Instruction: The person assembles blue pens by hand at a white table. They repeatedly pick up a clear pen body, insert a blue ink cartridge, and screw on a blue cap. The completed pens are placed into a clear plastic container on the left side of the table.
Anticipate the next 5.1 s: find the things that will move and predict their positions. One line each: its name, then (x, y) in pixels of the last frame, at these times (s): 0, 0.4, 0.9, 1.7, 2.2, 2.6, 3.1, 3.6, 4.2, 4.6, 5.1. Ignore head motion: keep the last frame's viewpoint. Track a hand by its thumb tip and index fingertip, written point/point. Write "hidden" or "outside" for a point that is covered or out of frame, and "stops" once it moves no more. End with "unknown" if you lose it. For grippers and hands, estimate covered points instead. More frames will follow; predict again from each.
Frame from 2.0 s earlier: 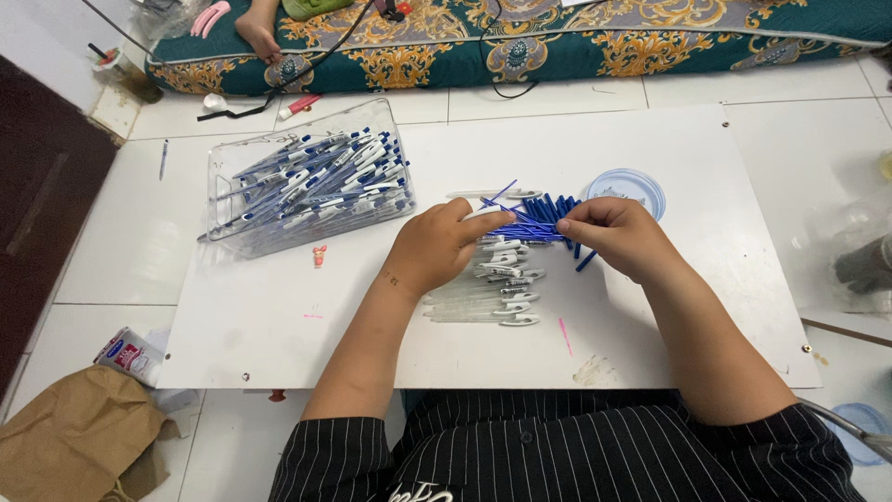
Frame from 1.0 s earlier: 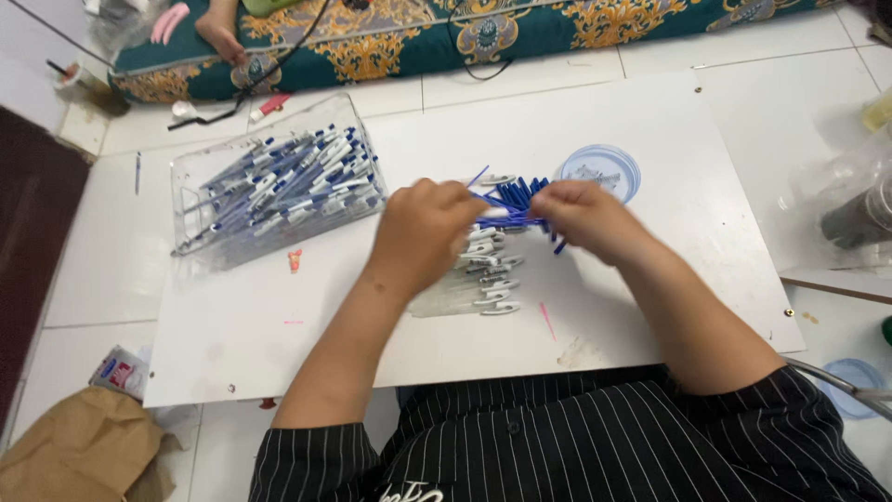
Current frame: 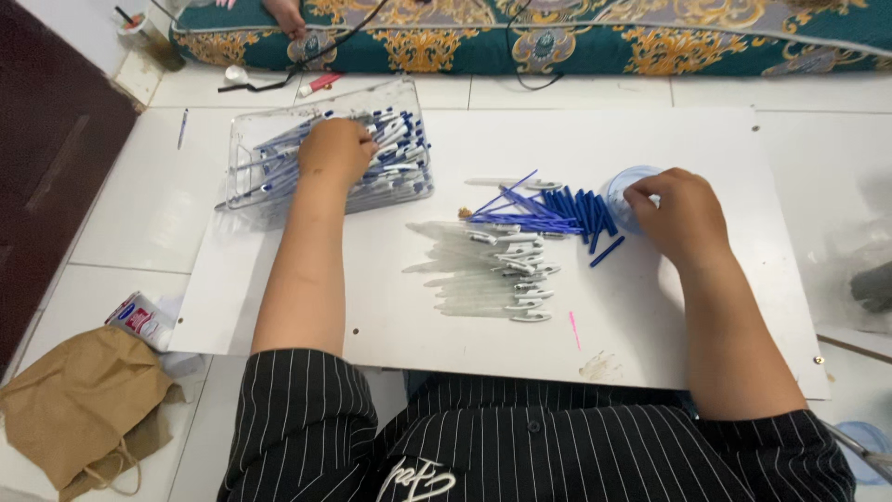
clear pen with white clip: hidden (482, 165) (546, 211) (530, 208) (537, 220) (530, 220) (537, 225) stops
left hand: (373, 145)/(369, 148) (463, 170)/(474, 162) (537, 215)/(544, 207) (524, 215)/(543, 197) (533, 228)/(553, 207) (533, 222)/(555, 202) (542, 231)/(569, 208) (536, 227)/(563, 206) (543, 236)/(568, 214) (543, 235)/(569, 213) (543, 240)/(560, 215)
right hand: (631, 193)/(631, 192) (594, 197)/(593, 181) (605, 202)/(597, 209) (598, 200)/(592, 191) (601, 195)/(595, 225) (584, 211)/(583, 198) (583, 205)/(580, 224) (589, 196)/(581, 198) (576, 209)/(579, 228) (590, 192)/(587, 229) (579, 214)/(581, 216)

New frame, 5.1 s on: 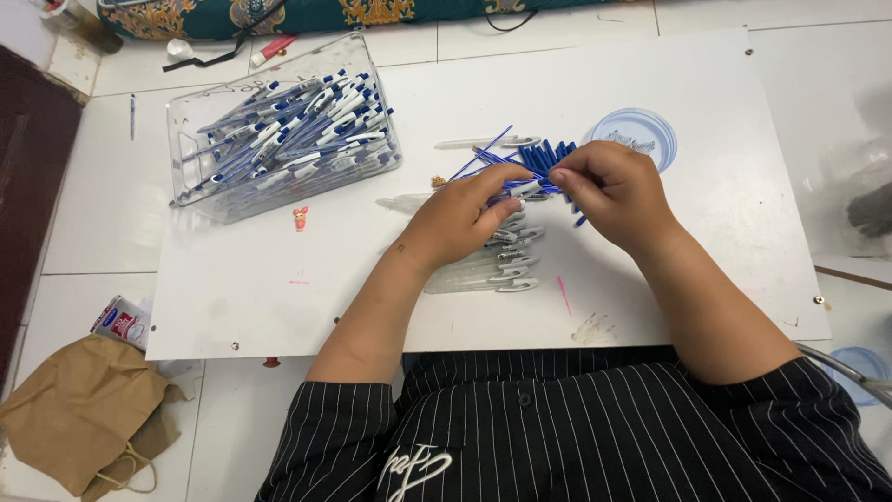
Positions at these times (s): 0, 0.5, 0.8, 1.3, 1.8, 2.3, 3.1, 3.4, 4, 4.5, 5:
clear pen with white clip: (507, 192) (516, 194) (510, 189) (509, 196) (511, 199) (511, 198) (486, 189) (521, 183) (540, 168) (469, 165) (475, 184)
blue ink refill: hidden hidden hidden hidden hidden hidden hidden hidden hidden (530, 169) (517, 186)
left hand: (519, 203)/(534, 173) (525, 202)/(540, 176) (520, 195)/(534, 170) (517, 208)/(530, 178) (512, 212)/(526, 191) (506, 205)/(528, 189) (495, 197)/(508, 174) (509, 186)/(507, 181) (475, 156)/(509, 168) (455, 169)/(481, 156) (484, 186)/(491, 167)
right hand: (556, 169)/(558, 171) (567, 152)/(573, 193) (565, 147)/(567, 184) (556, 166)/(560, 166) (555, 178)/(554, 180) (555, 179)/(550, 178) (572, 173)/(580, 166) (595, 130)/(556, 175) (571, 149)/(569, 188) (558, 173)/(561, 176) (539, 182)/(545, 176)

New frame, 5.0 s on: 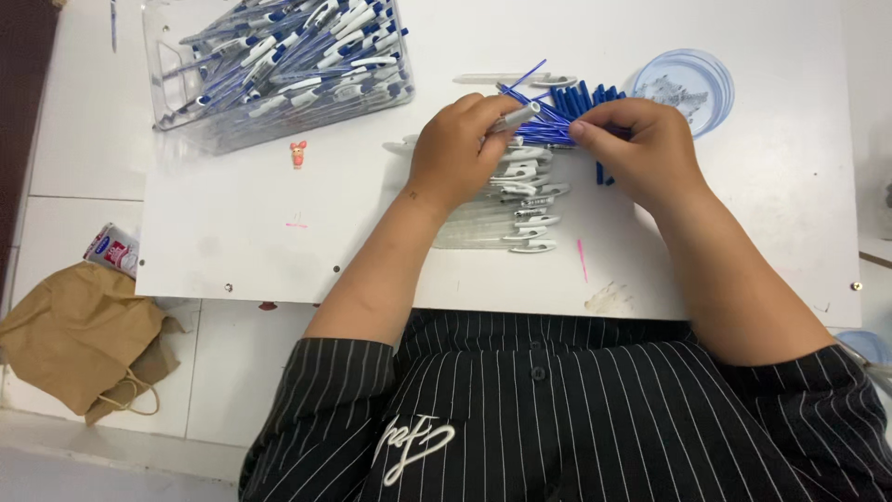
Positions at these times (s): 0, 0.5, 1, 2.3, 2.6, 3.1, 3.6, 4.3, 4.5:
clear pen with white clip: (499, 125) (417, 73) (445, 117) hidden hidden hidden hidden hidden hidden
clear pen with white clip: hidden hidden hidden (337, 0) (528, 114) (556, 148) (535, 166) (494, 128) (482, 125)
dark blue pen plunger: hidden hidden hidden hidden (597, 94) (615, 131) (594, 156) (641, 99) (663, 91)
left hand: (509, 129)/(520, 107) (438, 73)/(438, 46) (466, 116)/(477, 103) (361, 6)/(341, 2) (543, 130)/(556, 95) (554, 158)/(572, 131) (534, 173)/(547, 153) (493, 138)/(506, 119) (481, 134)/(495, 121)
right hand: (573, 129)/(579, 123) (575, 114)/(566, 110) (544, 106)/(547, 97) (679, 91)/(678, 84) (630, 130)/(638, 98) (619, 125)/(617, 113) (598, 149)/(594, 148) (682, 80)/(665, 110) (714, 64)/(694, 105)

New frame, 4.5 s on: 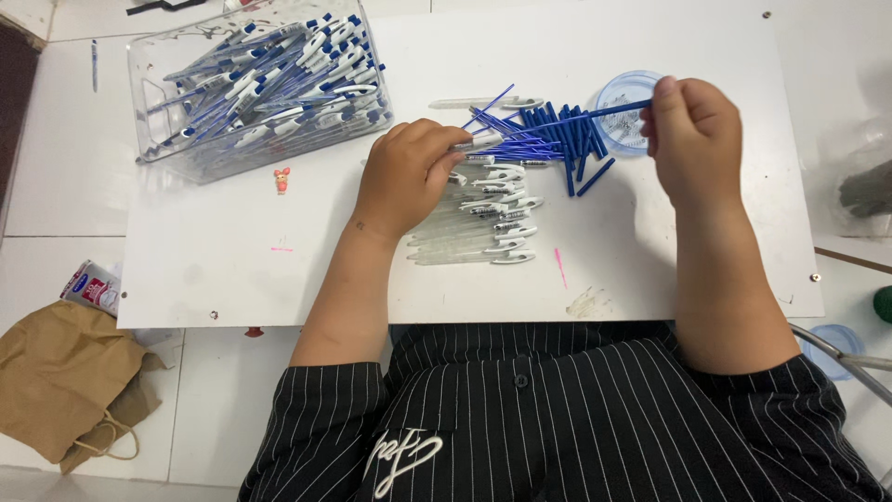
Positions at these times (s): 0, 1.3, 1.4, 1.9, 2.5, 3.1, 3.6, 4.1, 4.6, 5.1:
clear pen with white clip: (457, 145) (452, 146) (471, 150) (522, 140) (454, 169) hidden hidden hidden hidden hidden
clear pen with white clip: hidden hidden hidden hidden hidden (320, 64) (468, 109) (517, 153) (498, 152) (472, 141)
dark blue pen plunger: hidden hidden hidden hidden hidden hidden (521, 86) (570, 144) (575, 137) (586, 128)
blue ink refill: (555, 123) (502, 145) hidden hidden hidden hidden hidden hidden hidden hidden
left hand: (457, 153)/(469, 140) (447, 152)/(461, 137) (459, 150)/(476, 146) (467, 118)/(492, 152) (452, 174)/(466, 158) (336, 76)/(333, 71) (464, 119)/(474, 94) (515, 163)/(528, 143) (501, 160)/(513, 141) (469, 149)/(482, 130)
right hand: (665, 81)/(650, 119) (540, 142)/(539, 123) (546, 125)/(539, 120) (567, 127)/(561, 164) (620, 109)/(620, 113) (622, 112)/(621, 116) (596, 121)/(598, 106) (578, 133)/(571, 135) (621, 110)/(605, 145) (593, 133)/(601, 128)

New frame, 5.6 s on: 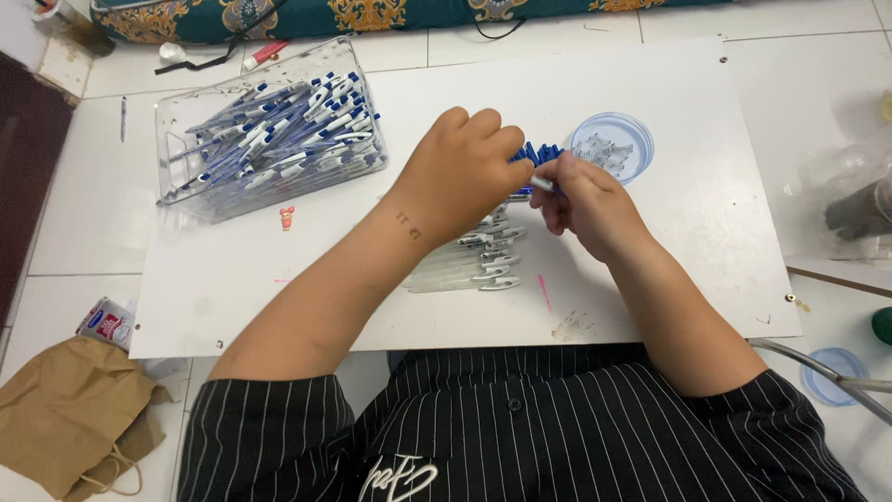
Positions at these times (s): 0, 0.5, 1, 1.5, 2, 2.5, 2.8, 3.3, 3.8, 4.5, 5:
clear pen with white clip: (530, 179) (441, 161) (461, 187) (433, 200) (457, 215) hidden hidden hidden hidden hidden hidden
clear pen with white clip: hidden hidden hidden hidden hidden hidden hidden hidden (450, 137) (484, 162) (478, 161)
dark blue pen plunger: hidden hidden hidden hidden hidden hidden hidden hidden (531, 109) (555, 148) (555, 149)
blue ink refill: hidden (517, 165) (507, 181) (487, 177) hidden hidden hidden hidden hidden hidden hidden
left hand: (492, 158)/(509, 173) (434, 166)/(448, 156) (458, 192)/(478, 176) (453, 201)/(450, 195) (474, 226)/(478, 190) (429, 188)/(429, 155) (295, 123)/(300, 131) (304, 134)/(302, 136) (429, 162)/(437, 137) (471, 172)/(479, 161) (464, 172)/(470, 161)
right hand: (567, 150)/(528, 181) (566, 168)/(558, 168) (528, 181)/(525, 177) (485, 187)/(474, 159) (586, 149)/(581, 142) (628, 126)/(630, 119) (637, 133)/(639, 131) (623, 134)/(621, 130) (566, 149)/(563, 128) (562, 147)/(550, 137) (572, 133)/(561, 169)

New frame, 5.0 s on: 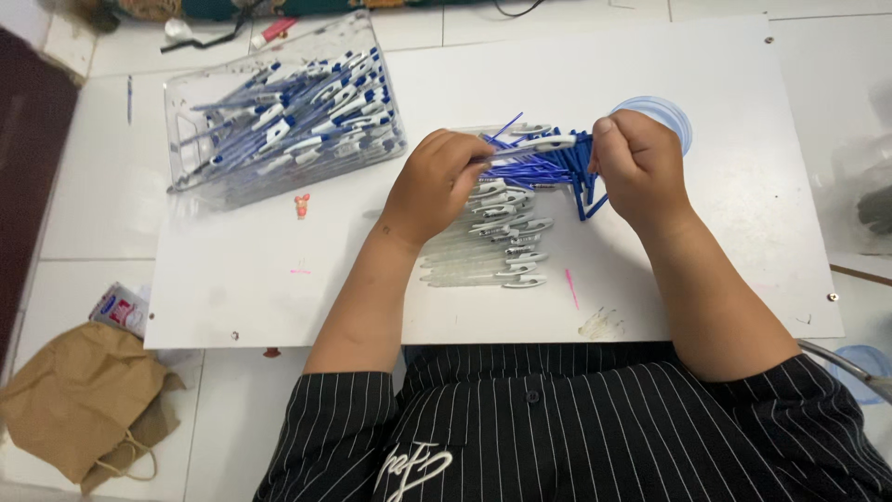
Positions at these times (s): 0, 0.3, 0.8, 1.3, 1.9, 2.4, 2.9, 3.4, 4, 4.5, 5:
clear pen with white clip: (502, 151) (494, 156) (500, 164) (499, 166) (519, 161) (544, 152) (463, 147) (473, 152) (487, 172) (474, 206) hidden
dark blue pen plunger: (584, 138) (580, 136) (557, 149) (587, 132) hidden hidden hidden hidden hidden hidden hidden
blue ink refill: hidden hidden hidden hidden hidden hidden (564, 136) (529, 155) (543, 167) hidden hidden
left hand: (487, 162)/(494, 150) (483, 168)/(493, 148) (498, 166)/(510, 152) (489, 175)/(505, 158) (492, 159)/(526, 151) (501, 122)/(518, 152) (453, 155)/(471, 143) (482, 170)/(490, 139) (491, 178)/(503, 174) (482, 232)/(490, 204) (342, 85)/(338, 70)
right hand: (603, 121)/(589, 159) (606, 116)/(590, 153) (573, 142)/(562, 135) (618, 111)/(616, 159) (587, 135)/(571, 159) (559, 143)/(562, 188) (614, 128)/(613, 133) (561, 140)/(565, 140) (525, 176)/(522, 145) (646, 108)/(643, 106) (654, 108)/(654, 106)

